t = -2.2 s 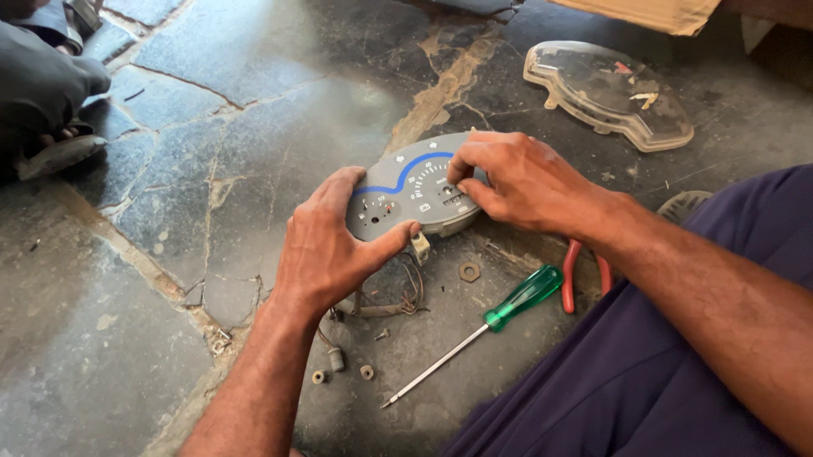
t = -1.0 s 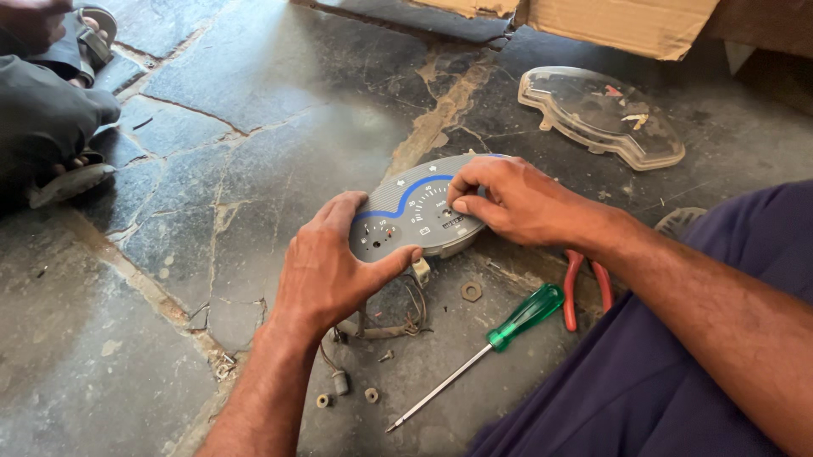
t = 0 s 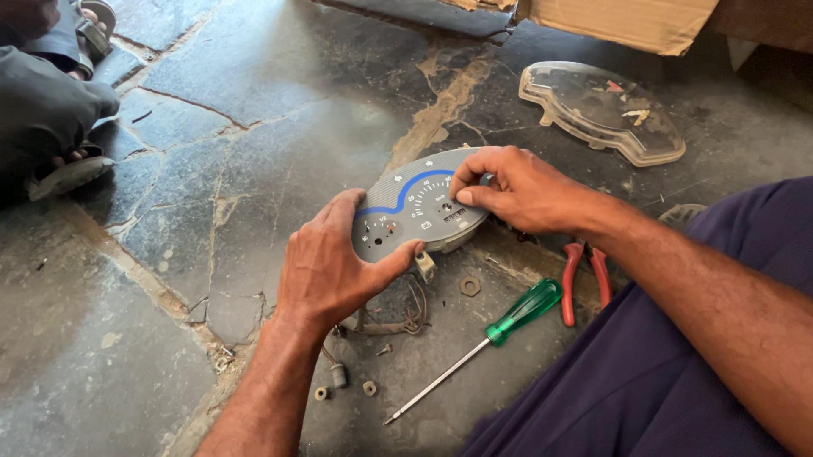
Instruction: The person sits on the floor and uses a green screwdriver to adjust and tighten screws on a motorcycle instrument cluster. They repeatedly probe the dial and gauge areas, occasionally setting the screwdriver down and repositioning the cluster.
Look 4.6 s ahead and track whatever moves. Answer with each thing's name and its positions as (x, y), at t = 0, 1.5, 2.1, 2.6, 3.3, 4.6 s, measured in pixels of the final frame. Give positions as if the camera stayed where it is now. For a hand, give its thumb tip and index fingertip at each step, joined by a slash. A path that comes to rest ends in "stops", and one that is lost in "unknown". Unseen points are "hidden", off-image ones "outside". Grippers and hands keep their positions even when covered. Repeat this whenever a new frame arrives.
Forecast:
grey motorcycle instrument cluster with blue stripe: (429, 201) (435, 195) (441, 202) (442, 206) stops
left hand: (415, 247)/(361, 196) (421, 243)/(364, 189) (423, 251)/(370, 180) (424, 253)/(369, 183) (421, 254)/(368, 186) (415, 259)/(356, 181)
right hand: (459, 197)/(454, 196) (489, 221)/(459, 192) (489, 239)/(467, 205) (486, 243)/(465, 206) (487, 241)/(460, 208) (488, 243)/(467, 218)

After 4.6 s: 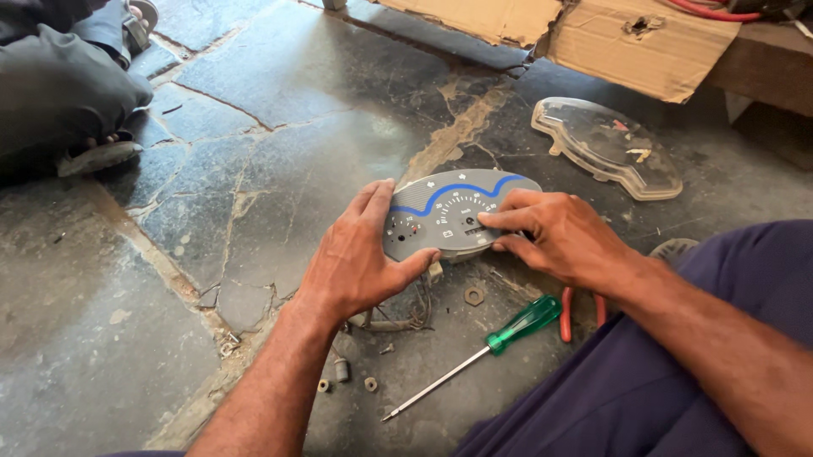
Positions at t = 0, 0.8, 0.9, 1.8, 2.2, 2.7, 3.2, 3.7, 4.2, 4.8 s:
left hand: (430, 254)/(382, 178) (441, 249)/(390, 178) (445, 247)/(394, 171) (442, 257)/(399, 177) (442, 257)/(399, 180) (440, 258)/(396, 181) (433, 263)/(389, 185) (428, 277)/(390, 191) (423, 261)/(397, 184) (420, 262)/(399, 184)
right hand: (497, 248)/(479, 223) (498, 248)/(482, 215) (501, 249)/(485, 215) (502, 255)/(488, 220) (499, 255)/(486, 221) (497, 256)/(486, 224) (497, 257)/(483, 227) (497, 254)/(481, 225) (494, 253)/(483, 223) (480, 233)/(490, 225)

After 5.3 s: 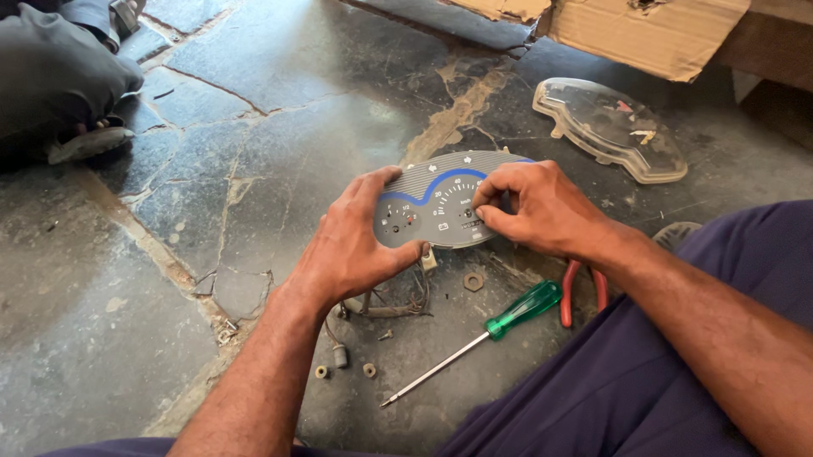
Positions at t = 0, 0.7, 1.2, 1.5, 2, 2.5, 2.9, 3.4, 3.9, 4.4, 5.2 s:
grey motorcycle instrument cluster with blue stripe: (455, 199) (447, 194) stops
left hand: (415, 246)/(391, 167) (417, 243)/(386, 171) (418, 243)/(388, 169) (417, 241)/(385, 170) (418, 242)/(385, 171) (417, 241)/(386, 169) (418, 241)/(385, 169) (421, 243)/(384, 169) (404, 252)/(369, 186) (411, 233)/(369, 174) (417, 234)/(376, 172)
right hand: (481, 212)/(477, 200) (484, 196)/(477, 181) (472, 206)/(476, 196) (467, 195)/(475, 188) (479, 205)/(487, 197) (475, 206)/(480, 199) (476, 201)/(476, 190) (473, 195)/(481, 178) (467, 238)/(462, 180) (468, 236)/(463, 180) (482, 195)/(478, 184)

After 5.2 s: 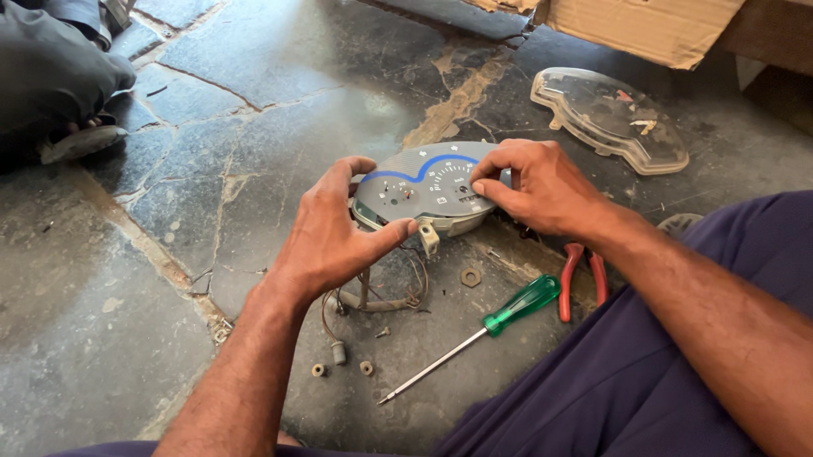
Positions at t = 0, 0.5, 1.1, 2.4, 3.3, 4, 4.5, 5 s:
right hand: (479, 187)/(474, 176) (481, 191)/(478, 182) (475, 194)/(484, 183) (483, 189)/(484, 182) (482, 182)/(482, 179) (470, 191)/(485, 188) (479, 155)/(481, 165) (470, 187)/(480, 181)

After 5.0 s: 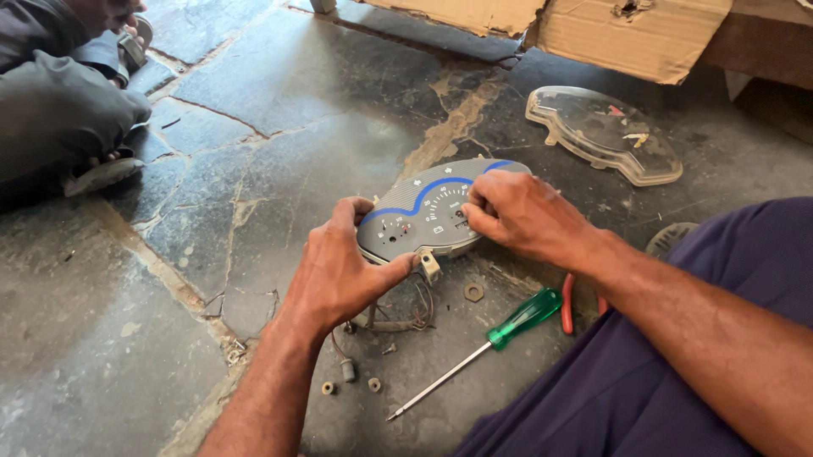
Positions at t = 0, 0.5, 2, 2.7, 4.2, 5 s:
right hand: (466, 210)/(477, 203) (465, 214)/(468, 206) (477, 206)/(480, 200) (463, 212)/(475, 206) (470, 184)/(474, 191) (471, 326)/(459, 328)

